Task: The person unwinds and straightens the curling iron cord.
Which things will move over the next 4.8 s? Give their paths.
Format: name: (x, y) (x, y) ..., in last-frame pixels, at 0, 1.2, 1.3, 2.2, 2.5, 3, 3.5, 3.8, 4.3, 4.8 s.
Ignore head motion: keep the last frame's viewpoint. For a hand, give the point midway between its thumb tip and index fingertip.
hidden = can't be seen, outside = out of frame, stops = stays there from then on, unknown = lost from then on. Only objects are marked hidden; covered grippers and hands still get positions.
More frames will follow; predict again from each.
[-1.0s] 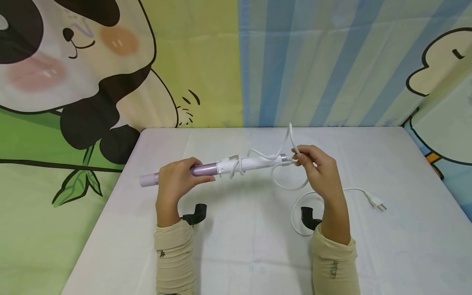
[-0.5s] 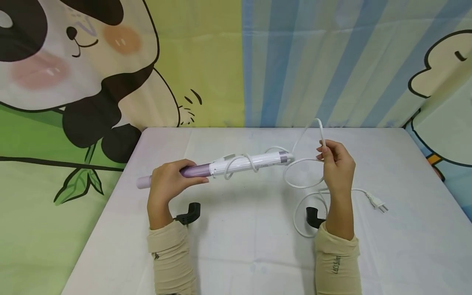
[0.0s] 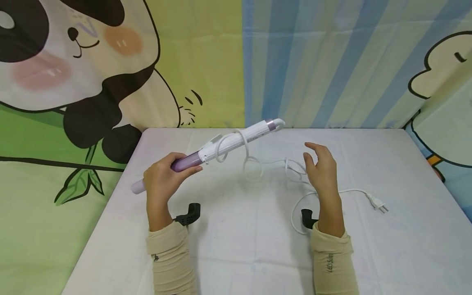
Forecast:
white and purple curling iron: (208, 154) (214, 155) (214, 155) (214, 161) (209, 154) (206, 152) (212, 169) (213, 172) (169, 139) (147, 146)
white power cord with plug: (295, 174) (285, 176) (285, 176) (289, 176) (285, 181) (281, 188) (294, 179) (306, 173) (295, 176) (285, 180)
left hand: (189, 165) (198, 163) (198, 164) (197, 169) (191, 165) (188, 163) (197, 176) (195, 179) (158, 154) (137, 159)
right hand: (305, 148) (251, 178) (253, 176) (289, 153) (277, 177) (273, 201) (291, 160) (315, 146) (297, 163) (283, 168)

